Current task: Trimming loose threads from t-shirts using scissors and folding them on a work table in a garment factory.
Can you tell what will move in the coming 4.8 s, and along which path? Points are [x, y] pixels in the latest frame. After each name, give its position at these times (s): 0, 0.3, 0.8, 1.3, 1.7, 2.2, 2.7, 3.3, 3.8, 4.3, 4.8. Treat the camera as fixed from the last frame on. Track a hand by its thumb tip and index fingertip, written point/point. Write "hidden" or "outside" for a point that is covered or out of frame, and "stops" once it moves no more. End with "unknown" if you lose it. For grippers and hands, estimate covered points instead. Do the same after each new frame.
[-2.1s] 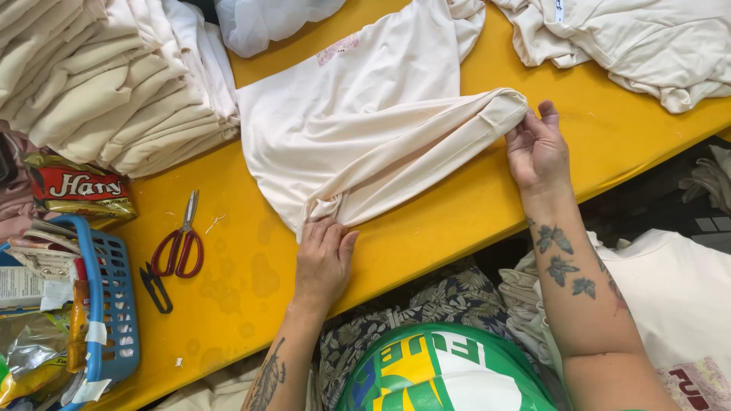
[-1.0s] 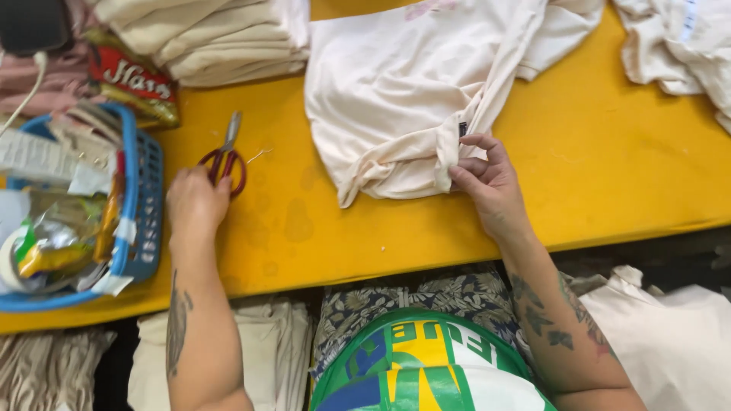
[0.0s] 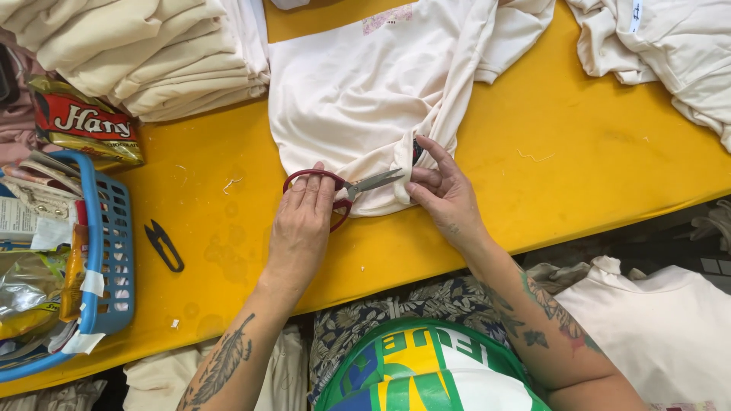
cream FUBU t-shirt: [371, 91] [372, 93] [373, 94] [379, 94] [379, 92] [380, 94] [386, 99] [378, 152] [434, 191] [319, 32] [372, 170]
red-handled scissors: [340, 192] [339, 191] [349, 196] [384, 190] [387, 189] [398, 185] [270, 170] [200, 218] stops
left hand: [327, 204]/[331, 177] [325, 203]/[328, 175] [326, 214]/[334, 182] [359, 209]/[369, 177] [360, 210]/[367, 182] [373, 201]/[379, 175] [265, 196]/[242, 168] [284, 161]/[275, 158] [254, 102]/[239, 73] unknown
right hand: [408, 187]/[420, 139] [406, 186]/[420, 138] [431, 167]/[445, 137] [455, 155]/[469, 133] [456, 156]/[471, 131] [461, 157]/[473, 133] [440, 170]/[471, 131] [432, 147]/[451, 139] [664, 76]/[704, 3] [672, 70]/[661, 48] [509, 153]/[534, 146]

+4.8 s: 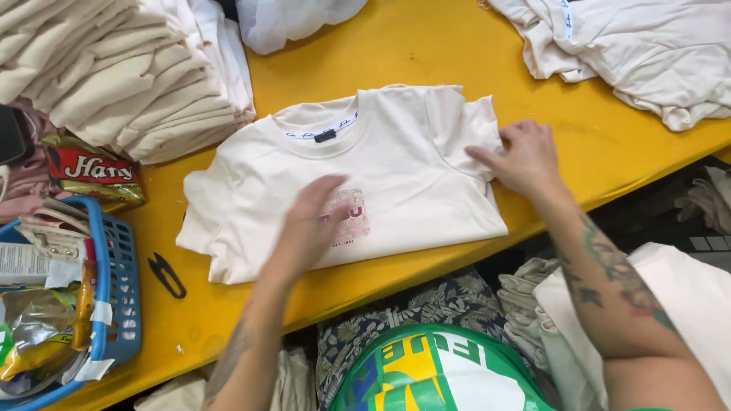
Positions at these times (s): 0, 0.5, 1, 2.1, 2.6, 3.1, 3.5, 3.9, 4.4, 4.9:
cream FUBU t-shirt: [354, 183] [333, 185] [336, 181] [338, 174] [344, 184] [345, 185] [349, 180] [355, 177] stops
left hand: [342, 209]/[340, 180] [336, 183]/[336, 166] [331, 227]/[337, 196] [308, 179]/[311, 165] [239, 195]/[228, 181] [203, 219]/[190, 223] [297, 233]/[302, 226] [300, 229]/[285, 227] [225, 226]/[210, 209] [222, 225]/[231, 209]
right hand: [475, 152]/[498, 143] [420, 202]/[412, 166] [369, 241]/[392, 223] [416, 195]/[411, 206] [489, 172]/[516, 160] [350, 183]/[358, 153] [354, 186]/[358, 155] [323, 187]/[320, 182] [300, 192]/[299, 189] [312, 159]/[298, 175]

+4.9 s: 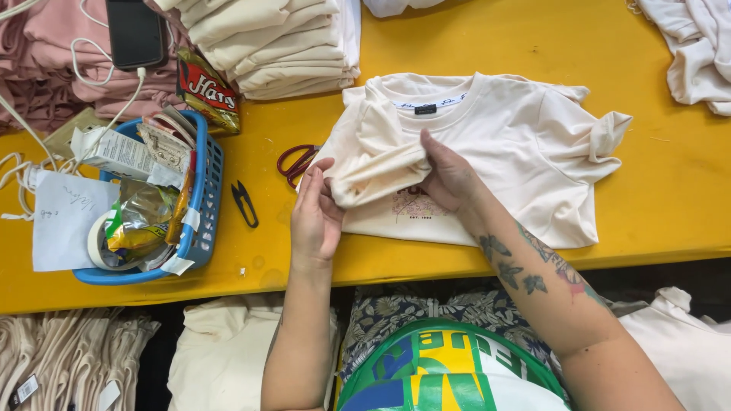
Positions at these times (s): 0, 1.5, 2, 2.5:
cream FUBU t-shirt: [463, 160] [564, 196] outside outside
left hand: [316, 172]/[326, 158] [388, 159]/[395, 160] outside [598, 263]/[614, 248]
right hand: [417, 130]/[394, 143] outside unknown

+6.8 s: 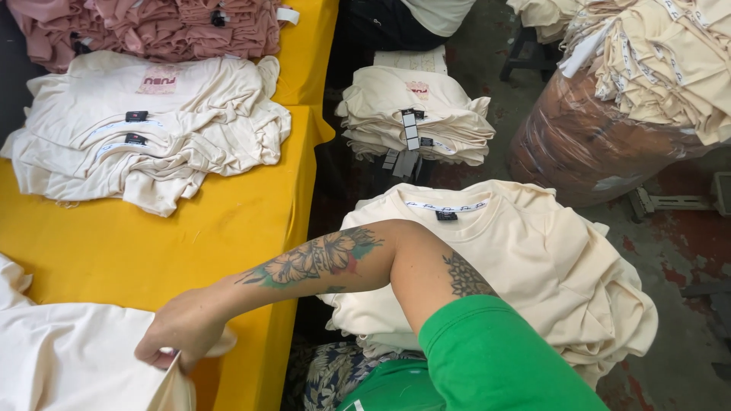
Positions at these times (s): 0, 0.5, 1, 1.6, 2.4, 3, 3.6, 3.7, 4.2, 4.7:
cream FUBU t-shirt: [80, 354] [64, 359] outside outside outside outside outside outside outside outside
right hand: [186, 366]/[172, 361] [120, 392]/[159, 375] [76, 262]/[80, 253] [178, 305]/[183, 297] [60, 275]/[56, 293] [58, 278]/[55, 294] [68, 390]/[75, 398] outside outside outside

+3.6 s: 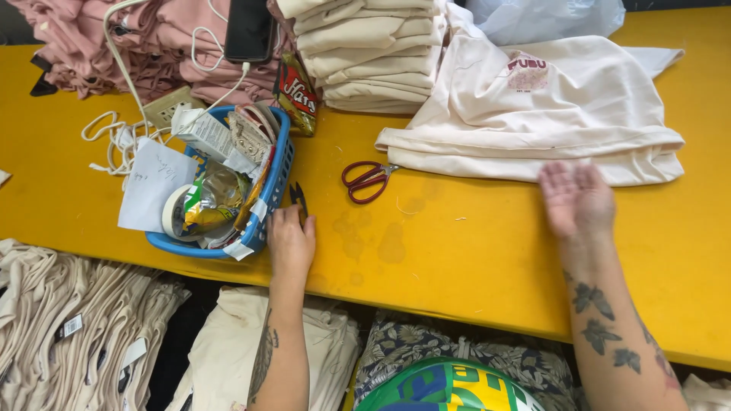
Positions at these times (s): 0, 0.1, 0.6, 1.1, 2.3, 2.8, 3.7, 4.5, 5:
cream FUBU t-shirt: [537, 114] [540, 116] [542, 113] [543, 114] [550, 108] [550, 105] [549, 105] [525, 96] [516, 98]
red-handled scissors: [372, 179] [372, 179] [374, 178] [325, 154] [483, 138] [486, 136] [486, 138] [384, 154] [442, 157]
black thread snips: [298, 201] [310, 205] [321, 204] [334, 202] stops
left hand: [312, 218]/[299, 208] [306, 224]/[295, 202] [352, 184]/[351, 174] [316, 174]/[302, 161] [456, 154]/[476, 131] [462, 153]/[473, 139] [465, 156]/[483, 131] [377, 165]/[376, 152] [434, 181]/[436, 151]
right hand: [589, 164]/[581, 170] [557, 163]/[539, 162] [512, 161]/[504, 156] [517, 148]/[526, 144] [523, 142]/[534, 135] [523, 142]/[533, 136] [550, 131]/[553, 136] [608, 117]/[597, 101] [491, 143]/[491, 127]

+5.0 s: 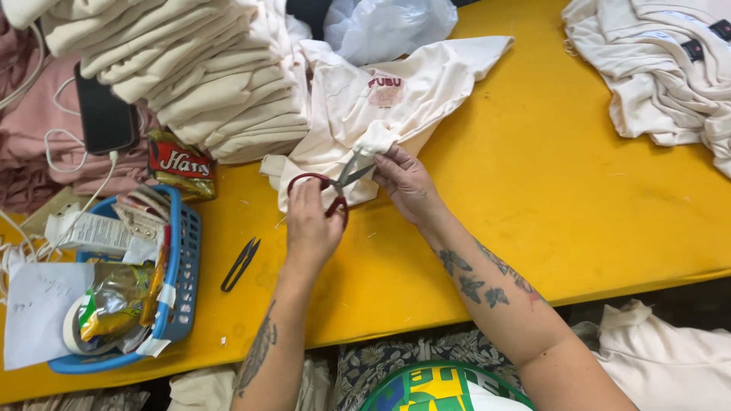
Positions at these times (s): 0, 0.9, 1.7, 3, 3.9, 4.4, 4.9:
cream FUBU t-shirt: [383, 114] [382, 108] [419, 145] [426, 144] [416, 151] [429, 138] [434, 142]
red-handled scissors: [333, 187] [346, 182] [241, 219] stops
left hand: [337, 210]/[326, 183] [345, 202]/[337, 184] [308, 187]/[301, 182] [324, 225]/[319, 207] [310, 224]/[307, 202] [354, 244]/[355, 212] [354, 238]/[361, 216]
right hand: [378, 159]/[373, 144] [375, 159]/[371, 147] [574, 228]/[577, 217] [438, 195]/[439, 193] [349, 287]/[333, 254] [429, 161]/[425, 154] [460, 170]/[458, 166]

